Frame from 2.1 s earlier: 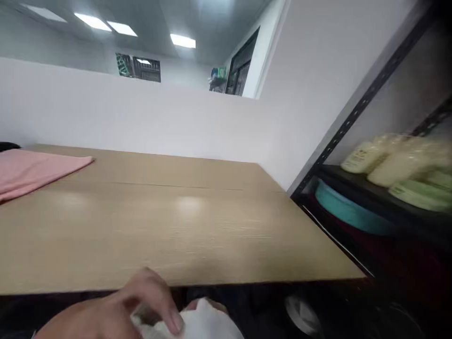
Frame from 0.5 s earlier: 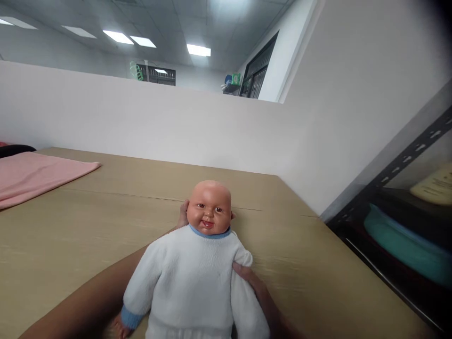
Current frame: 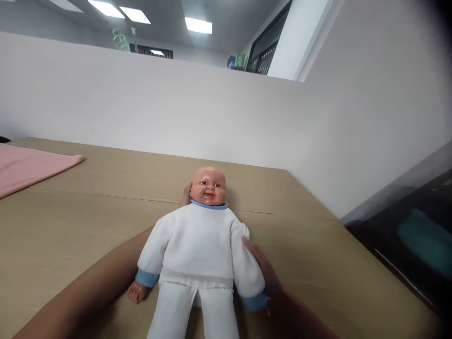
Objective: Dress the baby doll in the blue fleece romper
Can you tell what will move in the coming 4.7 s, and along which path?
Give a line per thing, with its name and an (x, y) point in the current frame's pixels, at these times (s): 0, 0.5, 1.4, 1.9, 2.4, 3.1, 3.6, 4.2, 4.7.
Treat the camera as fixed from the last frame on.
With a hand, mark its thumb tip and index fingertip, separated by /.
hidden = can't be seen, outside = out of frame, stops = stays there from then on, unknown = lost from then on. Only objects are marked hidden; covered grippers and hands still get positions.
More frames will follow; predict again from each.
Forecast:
baby doll in white outfit: (196, 266) (197, 248) (198, 241) stops
left hand: (189, 181)/(210, 179) (194, 174)/(210, 178) (197, 176)/(210, 183) (200, 178)/(209, 185) unknown

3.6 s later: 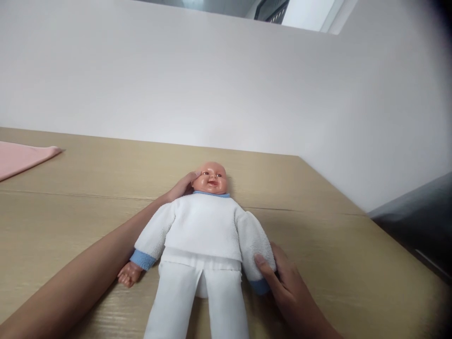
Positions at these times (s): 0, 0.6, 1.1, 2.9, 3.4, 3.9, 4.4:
baby doll in white outfit: (202, 245) (202, 246) (202, 245) (202, 241) (198, 227) stops
right hand: (255, 252)/(249, 242) (256, 253)/(250, 244) (255, 252)/(249, 245) (260, 247)/(260, 230) outside/(341, 337) outside outside

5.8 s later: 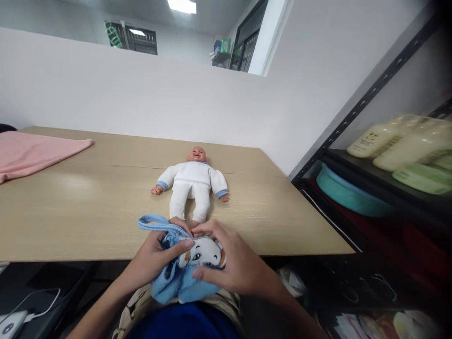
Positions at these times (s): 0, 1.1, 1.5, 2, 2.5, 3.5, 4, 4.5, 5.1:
blue fleece romper: (185, 266) (181, 251) (180, 253) (186, 255) (194, 252) (188, 246) (190, 232) (189, 214) (194, 214)
left hand: (195, 237)/(191, 238) (183, 220)/(189, 205) (178, 227)/(186, 211) (176, 240)/(188, 239) (178, 226)/(189, 228) (174, 245)/(176, 232) (173, 223)/(171, 214) unknown
right hand: (192, 258)/(194, 229) (196, 238)/(190, 230) (185, 264)/(175, 231) (189, 260)/(177, 231) (198, 242)/(185, 230) (186, 235)/(182, 223) (184, 227)/(181, 209) (185, 218)/(184, 203) (209, 223)/(201, 202)

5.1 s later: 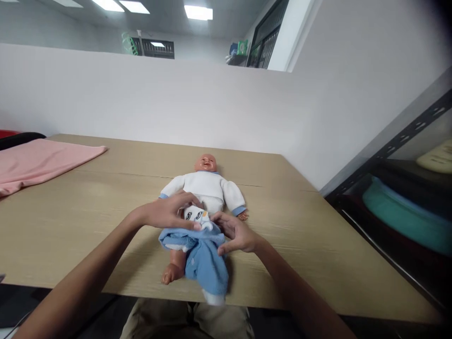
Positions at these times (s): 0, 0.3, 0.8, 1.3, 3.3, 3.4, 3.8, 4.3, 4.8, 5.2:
blue fleece romper: (198, 245) (201, 246) (207, 243) (207, 242) (211, 238) (211, 238) (213, 258) (216, 267) (215, 269) (211, 260)
left hand: (198, 226)/(198, 211) (203, 227)/(198, 219) (202, 236)/(211, 226) (210, 232)/(212, 213) (209, 253)/(208, 238) (215, 250)/(209, 239) (205, 248)/(213, 234) (204, 259)/(212, 241) (204, 264)/(216, 239) (209, 255)/(222, 229)
right hand: (217, 259)/(208, 225) (218, 243)/(205, 230) (223, 229)/(209, 213) (223, 235)/(217, 224) (219, 237)/(213, 222) unknown

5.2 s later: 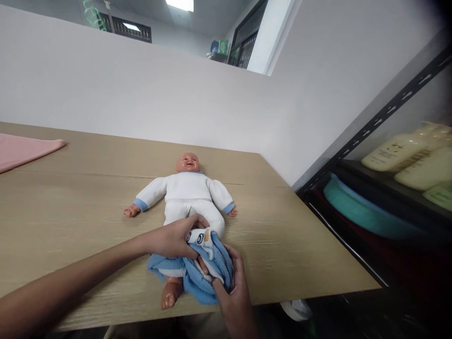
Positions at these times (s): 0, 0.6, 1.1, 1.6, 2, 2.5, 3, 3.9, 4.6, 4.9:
blue fleece romper: (198, 265) (195, 259) (190, 244) (193, 240) (192, 240) (186, 238) (183, 225) (187, 217) (185, 214) (184, 214)
left hand: (196, 260)/(208, 230) (196, 255)/(203, 238) (199, 252)/(202, 241) (197, 252)/(198, 237) (193, 246)/(188, 226) (168, 249)/(173, 234) (168, 208)/(169, 207) unknown
right hand: (215, 278)/(221, 247) (215, 262)/(222, 240) (217, 246)/(214, 239) (213, 246)/(216, 232) (210, 220)/(211, 220) (203, 220)/(205, 218) (200, 204)/(200, 204) (207, 197)/(207, 198) (204, 190)/(206, 193) (209, 194)/(207, 193)

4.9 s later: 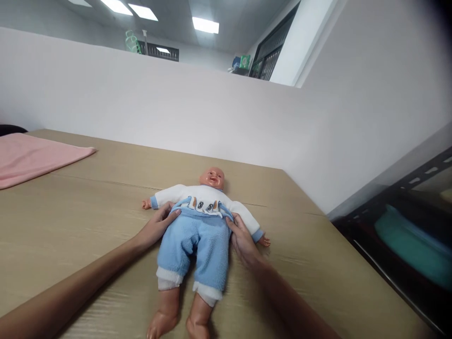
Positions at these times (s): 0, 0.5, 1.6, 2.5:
left hand: (181, 210)/(179, 215) (179, 219)/(177, 219) (175, 208)/(177, 206) (177, 228)/(185, 216)
right hand: (225, 217)/(223, 214) (227, 222)/(222, 228) (232, 216)/(227, 211) (230, 222)/(224, 221)

